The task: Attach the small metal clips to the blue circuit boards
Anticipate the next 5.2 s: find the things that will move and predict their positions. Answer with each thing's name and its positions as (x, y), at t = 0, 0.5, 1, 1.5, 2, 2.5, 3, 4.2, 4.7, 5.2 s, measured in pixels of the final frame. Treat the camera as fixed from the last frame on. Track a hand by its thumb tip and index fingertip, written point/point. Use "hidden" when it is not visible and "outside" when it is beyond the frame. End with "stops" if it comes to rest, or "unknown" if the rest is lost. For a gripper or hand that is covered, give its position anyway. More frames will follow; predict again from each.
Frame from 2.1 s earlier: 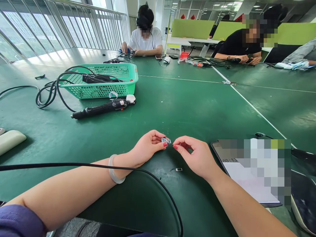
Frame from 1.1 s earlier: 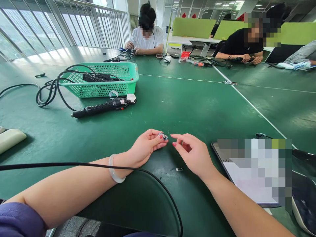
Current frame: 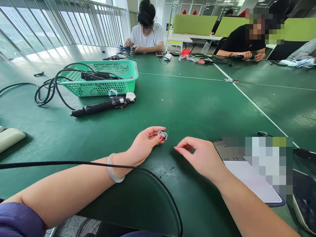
small blue circuit board: (163, 135) (168, 144) (167, 143) (167, 143) (167, 143) (168, 143) (169, 143) (169, 138) (168, 135) (161, 138)
rectangular metal clip: (175, 147) (171, 145) hidden hidden hidden (170, 143) (170, 143) (170, 138) (169, 135) hidden
left hand: (166, 136)/(166, 130) (174, 151)/(171, 142) (173, 150)/(169, 141) (173, 149)/(169, 140) (173, 150)/(169, 140) (173, 149)/(169, 139) (172, 148)/(170, 138) (169, 145)/(166, 128) (168, 142)/(167, 128) (164, 138)/(166, 133)
right hand: (177, 148)/(178, 153) (175, 145)/(172, 149) (176, 144)/(170, 146) (175, 144)/(170, 144) (174, 143)/(170, 143) (176, 142)/(172, 141) (175, 145)/(171, 142) (173, 140)/(170, 136) (172, 137)/(169, 134) (165, 142)/(164, 138)

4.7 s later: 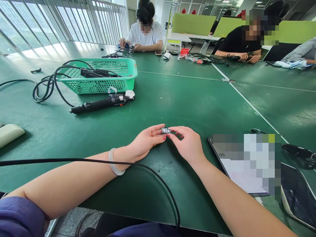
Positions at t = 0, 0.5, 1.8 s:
small blue circuit board: (166, 131) (159, 133) (107, 130)
rectangular metal clip: (167, 131) hidden (109, 136)
left hand: (166, 138)/(166, 124) (162, 134)/(165, 129) (107, 130)/(110, 127)
right hand: (170, 133)/(167, 130) (163, 138)/(163, 134) (168, 138)/(165, 133)

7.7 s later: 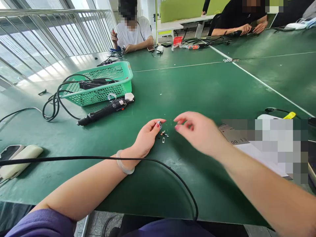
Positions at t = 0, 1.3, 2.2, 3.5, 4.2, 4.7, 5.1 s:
small blue circuit board: (159, 124) (166, 128) (168, 130) (152, 121) (160, 125) (164, 128) (165, 130)
left hand: (160, 123)/(166, 121) (171, 132)/(172, 124) (171, 136)/(174, 123) (153, 122)/(155, 117) (160, 125)/(163, 121) (164, 129)/(166, 123) (169, 134)/(169, 128)

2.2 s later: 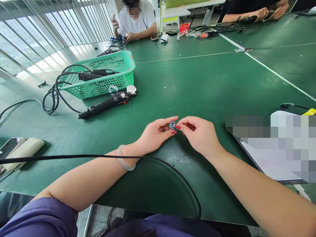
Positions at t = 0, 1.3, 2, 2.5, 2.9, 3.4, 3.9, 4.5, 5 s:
small blue circuit board: (172, 125) (155, 116) (164, 120) (168, 123) (169, 126) (155, 112) (158, 113) (165, 120) (170, 125)
tiny copper contact: (166, 129) (166, 129) (166, 129) (166, 129) (166, 129) (166, 129) (165, 130) (176, 123) (175, 127)
left hand: (176, 132)/(179, 118) (156, 117)/(159, 112) (164, 120)/(167, 116) (168, 124)/(170, 118) (173, 130)/(173, 124) (154, 113)/(155, 107) (158, 115)/(158, 108) (164, 120)/(166, 116) (170, 125)/(173, 122)
right hand: (178, 124)/(177, 128) (173, 129)/(166, 127) (178, 126)/(174, 130) (178, 122)/(176, 127) (176, 123)/(171, 128) (172, 126)/(166, 125) (166, 128)/(165, 131) (180, 121)/(176, 126) (179, 122)/(176, 128)

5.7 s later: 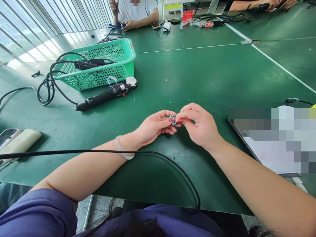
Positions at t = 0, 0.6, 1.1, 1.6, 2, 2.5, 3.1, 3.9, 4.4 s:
small blue circuit board: (173, 120) (173, 119) (159, 109) (168, 114) (169, 114) (165, 111) (166, 111) (168, 113) (173, 117)
rectangular metal clip: (169, 129) (169, 129) (169, 129) (169, 129) (169, 129) (168, 128) (176, 127) (176, 128) (179, 119)
left hand: (176, 119)/(176, 118) (174, 118)/(175, 116) (158, 108)/(157, 106) (171, 115)/(165, 112) (173, 116)/(166, 114) (164, 112)/(161, 110) (165, 112)/(162, 110) (168, 115)/(165, 112) (175, 121)/(168, 116)
right hand: (180, 116)/(175, 124) (183, 113)/(179, 118) (165, 128)/(165, 129) (175, 115)/(175, 118) (175, 115)/(180, 118) (170, 130)/(168, 127) (178, 120)/(176, 124) (183, 125)/(181, 129) (187, 114)/(184, 120)

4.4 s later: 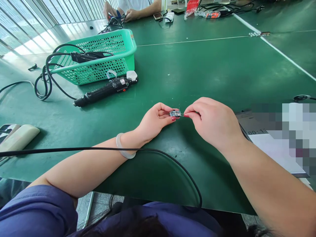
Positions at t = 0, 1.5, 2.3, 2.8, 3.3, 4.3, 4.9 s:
small blue circuit board: (175, 114) (176, 115) (174, 110) (167, 112) (106, 107) hidden (173, 108)
rectangular metal clip: (182, 115) (178, 115) (176, 110) hidden hidden hidden (181, 121)
left hand: (178, 117)/(171, 112) (179, 119)/(172, 113) (175, 118)/(175, 106) (169, 111)/(169, 108) (108, 109)/(107, 105) unknown
right hand: (191, 111)/(187, 117) (182, 116)/(180, 114) (180, 112)/(179, 109) (172, 115)/(175, 113) (176, 114)/(178, 111) (180, 114)/(178, 111) (191, 114)/(182, 114)

